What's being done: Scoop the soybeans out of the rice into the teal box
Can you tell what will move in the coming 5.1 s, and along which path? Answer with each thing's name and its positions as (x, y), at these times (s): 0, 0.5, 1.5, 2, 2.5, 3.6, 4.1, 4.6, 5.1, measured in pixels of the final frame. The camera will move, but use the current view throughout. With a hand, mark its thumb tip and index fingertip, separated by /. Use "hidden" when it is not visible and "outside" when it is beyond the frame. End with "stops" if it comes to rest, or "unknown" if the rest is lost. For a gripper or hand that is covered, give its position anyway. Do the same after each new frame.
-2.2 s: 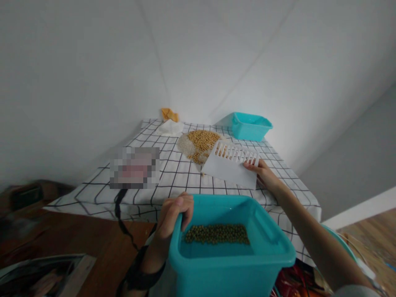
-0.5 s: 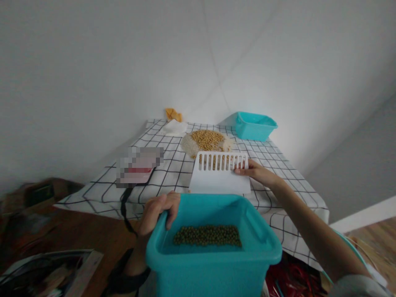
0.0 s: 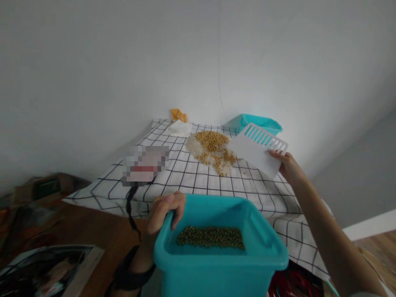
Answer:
teal plastic box with beans: (218, 244) (246, 242) (244, 242) (245, 241) (244, 241) (242, 242) (231, 239) (209, 239) (215, 238)
white slotted plastic scraper: (259, 149) (262, 159) (265, 166) (272, 175) (278, 178) (242, 177) (232, 169) (227, 170) (236, 155)
left hand: (174, 193)/(170, 230) (200, 195)/(196, 231) (197, 190)/(194, 228) (198, 191)/(196, 227) (198, 191)/(195, 228) (196, 191)/(193, 227) (186, 191)/(182, 229) (163, 188)/(162, 228) (170, 189)/(167, 228)
right hand: (268, 152)/(267, 151) (269, 159)/(267, 159) (273, 166)/(271, 166) (282, 176)/(281, 174) (288, 180)/(287, 177) (254, 175)/(249, 172) (243, 168)/(240, 166) (239, 168)/(234, 165) (246, 156)/(245, 153)

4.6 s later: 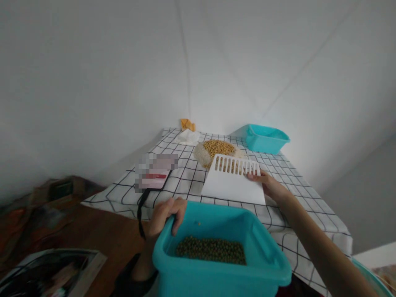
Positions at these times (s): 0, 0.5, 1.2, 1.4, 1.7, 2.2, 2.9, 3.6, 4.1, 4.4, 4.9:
teal plastic box with beans: (218, 250) (224, 250) (254, 253) (252, 254) (252, 254) (246, 256) (243, 256) stops
white slotted plastic scraper: (235, 179) (244, 164) (267, 190) (265, 187) (266, 169) (258, 172) (259, 173) (257, 177) (255, 182) (255, 188) (258, 178)
left hand: (174, 195)/(172, 236) (180, 196)/(176, 236) (208, 200)/(203, 239) (206, 201)/(202, 239) (206, 201)/(202, 239) (201, 201)/(197, 238) (197, 200)/(193, 237) stops
right hand: (246, 177)/(241, 174) (254, 165)/(252, 163) (277, 189)/(275, 185) (276, 185)/(272, 181) (277, 169)/(273, 165) (268, 173)/(266, 170) (270, 173)/(267, 170) (267, 176)/(265, 173) (266, 182)/(260, 178) (266, 188)/(261, 183) (272, 183)/(265, 179)

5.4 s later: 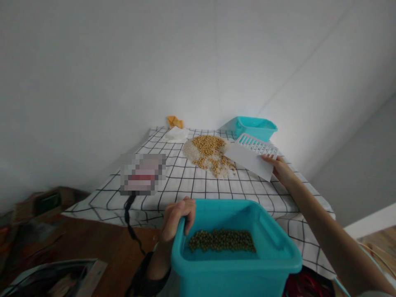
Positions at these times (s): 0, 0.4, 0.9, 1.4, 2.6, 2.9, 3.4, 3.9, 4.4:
white slotted plastic scraper: (252, 155) (250, 159) (247, 160) (246, 161) (245, 164) (244, 164) (243, 165) (242, 169) (242, 170)
right hand: (261, 157)/(260, 154) (258, 159)/(257, 156) (256, 161)/(254, 158) (256, 161)/(253, 158) (255, 164)/(252, 163) (255, 164)/(253, 165) (254, 167)/(251, 165) (253, 169)/(250, 168) (253, 171)/(250, 169)

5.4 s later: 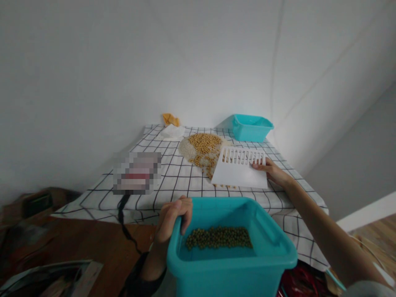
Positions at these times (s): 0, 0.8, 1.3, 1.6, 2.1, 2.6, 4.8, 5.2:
teal plastic box with beans: (228, 245) (228, 245) (228, 246) (227, 245) (228, 246) (229, 246) hidden (227, 232)
white slotted plastic scraper: (241, 167) (241, 165) (240, 167) (241, 168) (240, 169) (234, 176) (233, 137) (234, 139)
right hand: (251, 166)/(249, 165) (252, 164)/(250, 161) (251, 167)/(249, 165) (252, 167)/(249, 165) (250, 169)/(247, 167) (247, 177)/(242, 174) (239, 138)/(240, 143) (241, 139)/(241, 144)

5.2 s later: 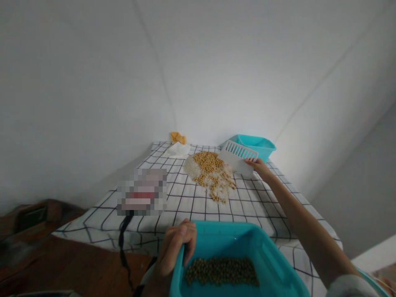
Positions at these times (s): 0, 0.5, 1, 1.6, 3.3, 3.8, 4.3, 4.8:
teal plastic box with beans: (232, 264) (232, 266) (232, 269) (232, 270) (233, 273) (260, 275) (282, 276) (282, 277)
white slotted plastic scraper: (238, 158) (239, 161) (238, 165) (254, 162) (252, 185) (269, 190) (284, 194) (275, 204)
left hand: (186, 224)/(179, 265) (184, 223)/(179, 266) (184, 222)/(180, 266) (185, 223)/(179, 267) (187, 222)/(180, 267) (209, 223)/(205, 265) (231, 223)/(231, 261) (230, 226)/(230, 263)
right hand: (245, 160)/(245, 164) (247, 163)/(246, 165) (247, 167)/(246, 168) (261, 165)/(261, 168) (257, 187)/(260, 195) unknown

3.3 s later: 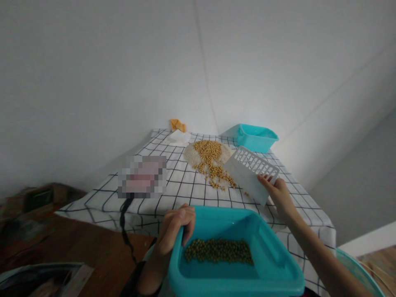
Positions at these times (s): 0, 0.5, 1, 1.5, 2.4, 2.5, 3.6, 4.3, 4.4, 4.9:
teal plastic box with beans: (229, 253) (255, 256) (277, 258) (277, 259) (234, 259) (235, 259) (246, 260) stops
white slotted plastic scraper: (251, 174) (268, 179) (283, 184) (273, 193) (261, 172) (261, 172) (266, 188) (264, 188) (262, 188) (252, 189)
left hand: (186, 207)/(179, 247) (207, 208)/(203, 246) (229, 209)/(228, 243) (229, 211)/(227, 245) (187, 203)/(184, 244) (187, 204)/(184, 244) (199, 203)/(197, 242) (200, 207)/(197, 244) stops

